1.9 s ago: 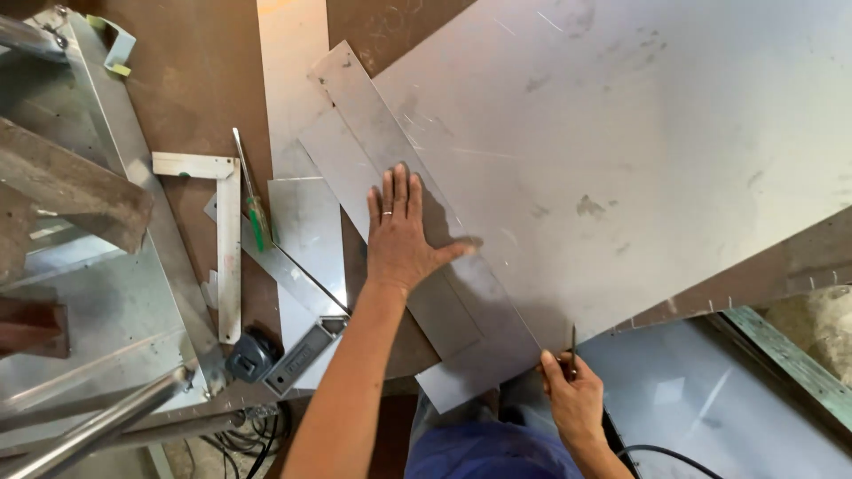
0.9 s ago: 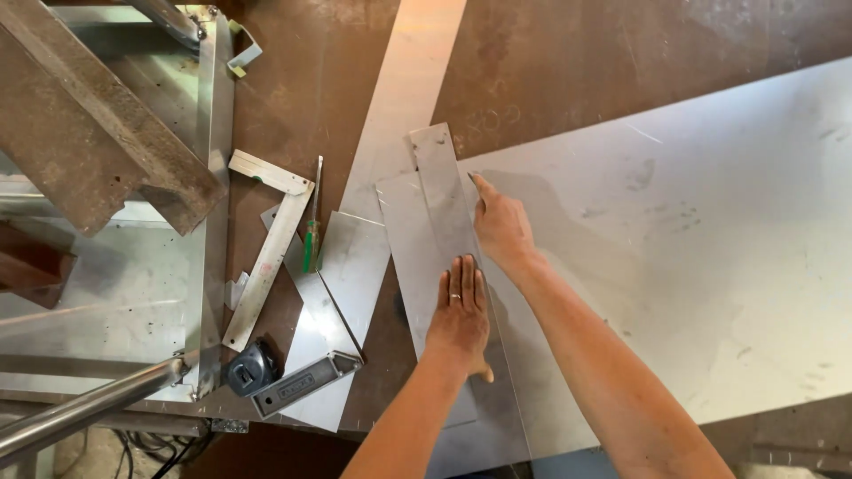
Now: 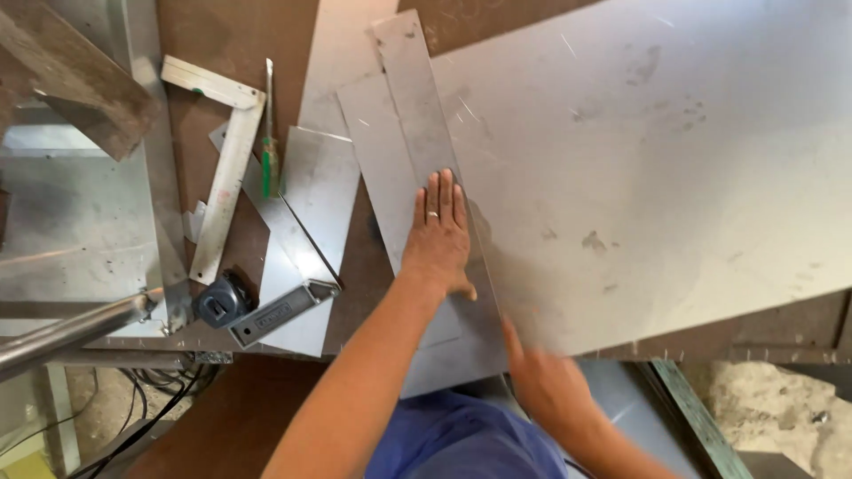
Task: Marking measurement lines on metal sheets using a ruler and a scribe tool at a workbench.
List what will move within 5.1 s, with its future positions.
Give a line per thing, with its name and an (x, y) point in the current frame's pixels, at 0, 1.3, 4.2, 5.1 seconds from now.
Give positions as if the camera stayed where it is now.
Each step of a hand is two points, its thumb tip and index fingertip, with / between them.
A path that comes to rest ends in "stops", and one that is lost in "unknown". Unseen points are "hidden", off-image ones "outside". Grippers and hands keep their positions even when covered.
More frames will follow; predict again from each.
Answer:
small pointed metal snips used as a scribe: (514, 341) (535, 395) hidden (530, 400)
left hand: (468, 302)/(455, 188) (490, 249)/(463, 193) (478, 181)/(414, 141) (472, 180)/(408, 141)
right hand: (525, 359)/(512, 312) (523, 379)/(514, 385) unknown

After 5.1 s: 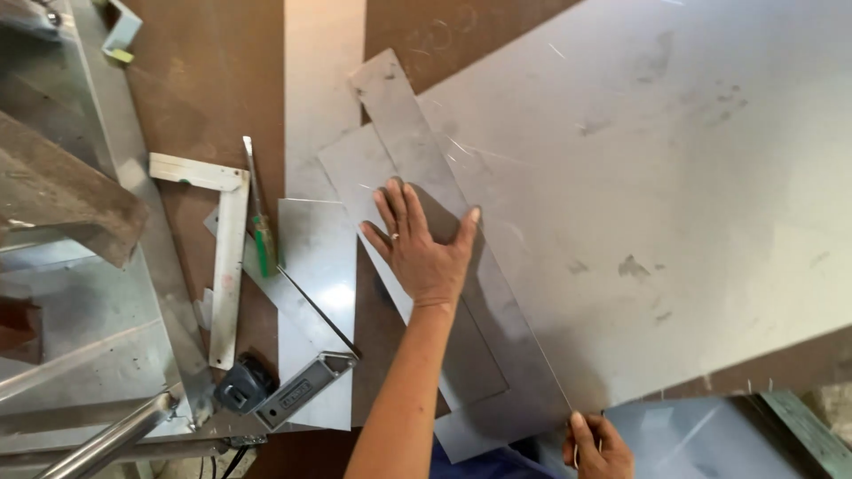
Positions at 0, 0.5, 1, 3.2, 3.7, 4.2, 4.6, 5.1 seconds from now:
L-shaped flat steel square: (474, 266) (471, 274) (463, 274) (472, 229) (475, 233) (486, 267) (472, 257) (476, 256)
small pointed metal snips used as a scribe: (586, 434) (577, 437) (579, 440) hidden hidden hidden (586, 395) (656, 418)

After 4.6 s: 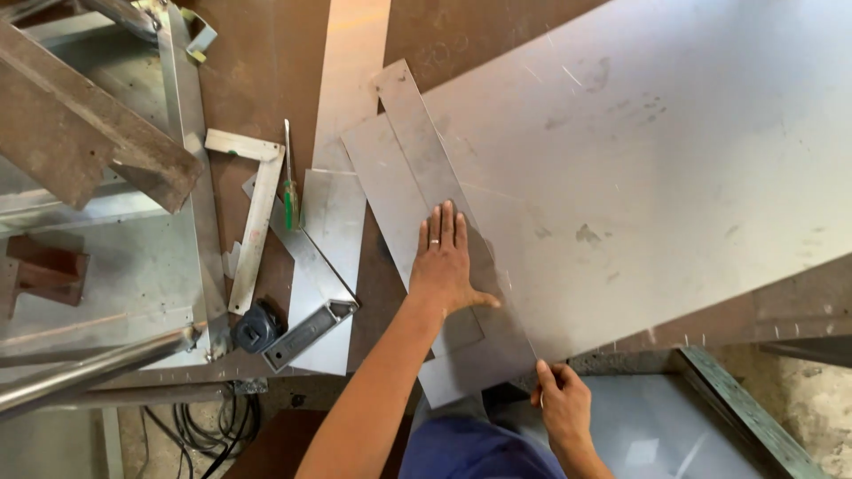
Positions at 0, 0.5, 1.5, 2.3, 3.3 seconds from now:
small pointed metal snips used as a scribe: (552, 379) (607, 390) (442, 111) (587, 410) (541, 390)
left hand: (504, 295)/(455, 208) (495, 315)/(457, 211) (482, 310)/(457, 216) (491, 323)/(461, 218) (482, 212)/(414, 177)
right hand: (541, 368)/(537, 377) (596, 386)/(598, 356) (447, 119)/(433, 100) (577, 430)/(572, 401) (539, 367)/(532, 377)

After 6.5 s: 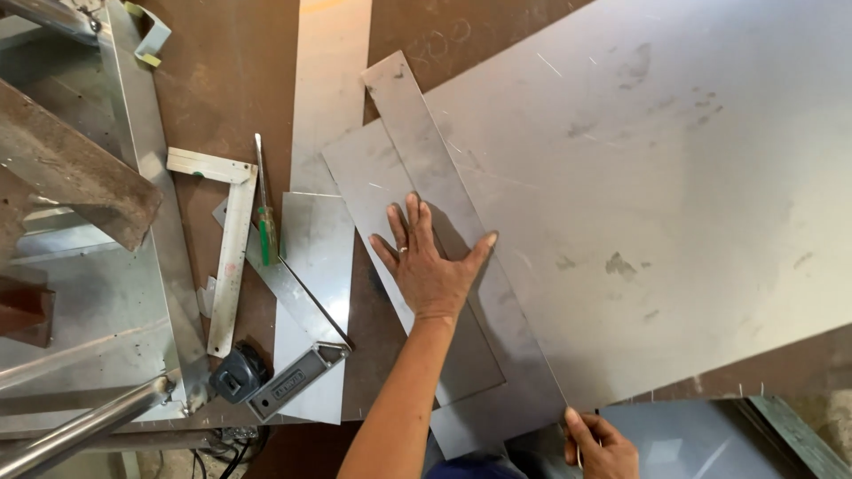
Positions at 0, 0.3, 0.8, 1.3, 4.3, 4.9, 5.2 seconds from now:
L-shaped flat steel square: (471, 259) (471, 257) (469, 260) (472, 265) hidden (489, 226) (489, 225)
small pointed metal snips used as a scribe: (580, 439) (573, 430) (575, 435) (570, 433) (640, 374) (466, 80) (467, 80)
right hand: (569, 414)/(566, 426) (568, 407)/(561, 415) (567, 409)/(560, 414) (566, 409)/(557, 417) (655, 403)/(645, 365) (466, 89)/(456, 66) (467, 89)/(455, 55)

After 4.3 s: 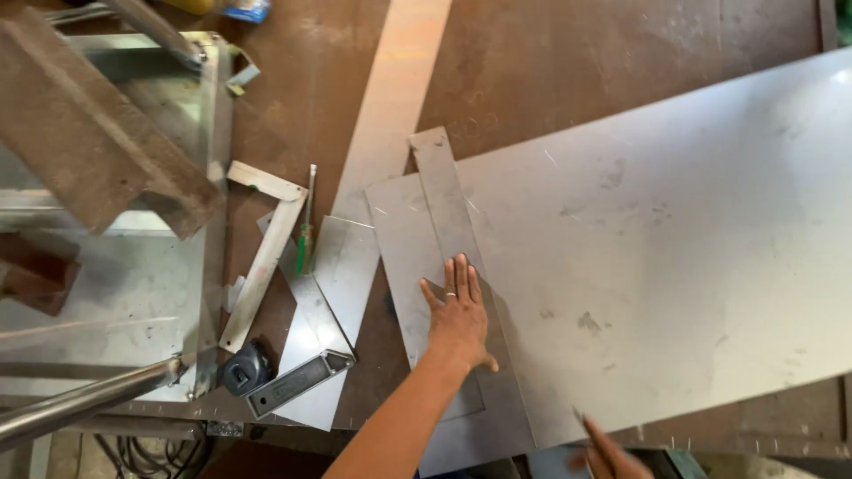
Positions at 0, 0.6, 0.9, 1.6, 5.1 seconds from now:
L-shaped flat steel square: hidden (477, 279) (479, 276) (491, 280) (335, 195)
small pointed metal snips used as a scribe: (588, 432) (495, 178) (493, 177) (580, 401) hidden
large steel sheet: (659, 266) (659, 266) (659, 266) (659, 266) (680, 307)
right hand: (598, 459)/(593, 425) (481, 175)/(475, 158) (481, 175)/(476, 150) (565, 420)/(556, 384) unknown

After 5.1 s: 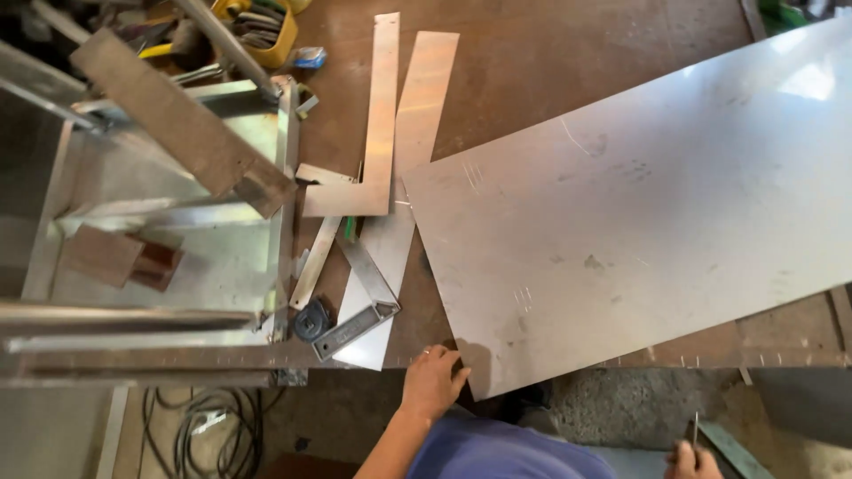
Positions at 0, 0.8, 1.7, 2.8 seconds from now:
large steel sheet: (639, 213) (624, 224) (673, 240) (654, 232)
try square with grey handle: (354, 330) (377, 342) (372, 341) (340, 356)
left hand: (467, 365)/(457, 349) (408, 342)/(397, 326) (406, 340)/(394, 314) (402, 358)/(388, 328)

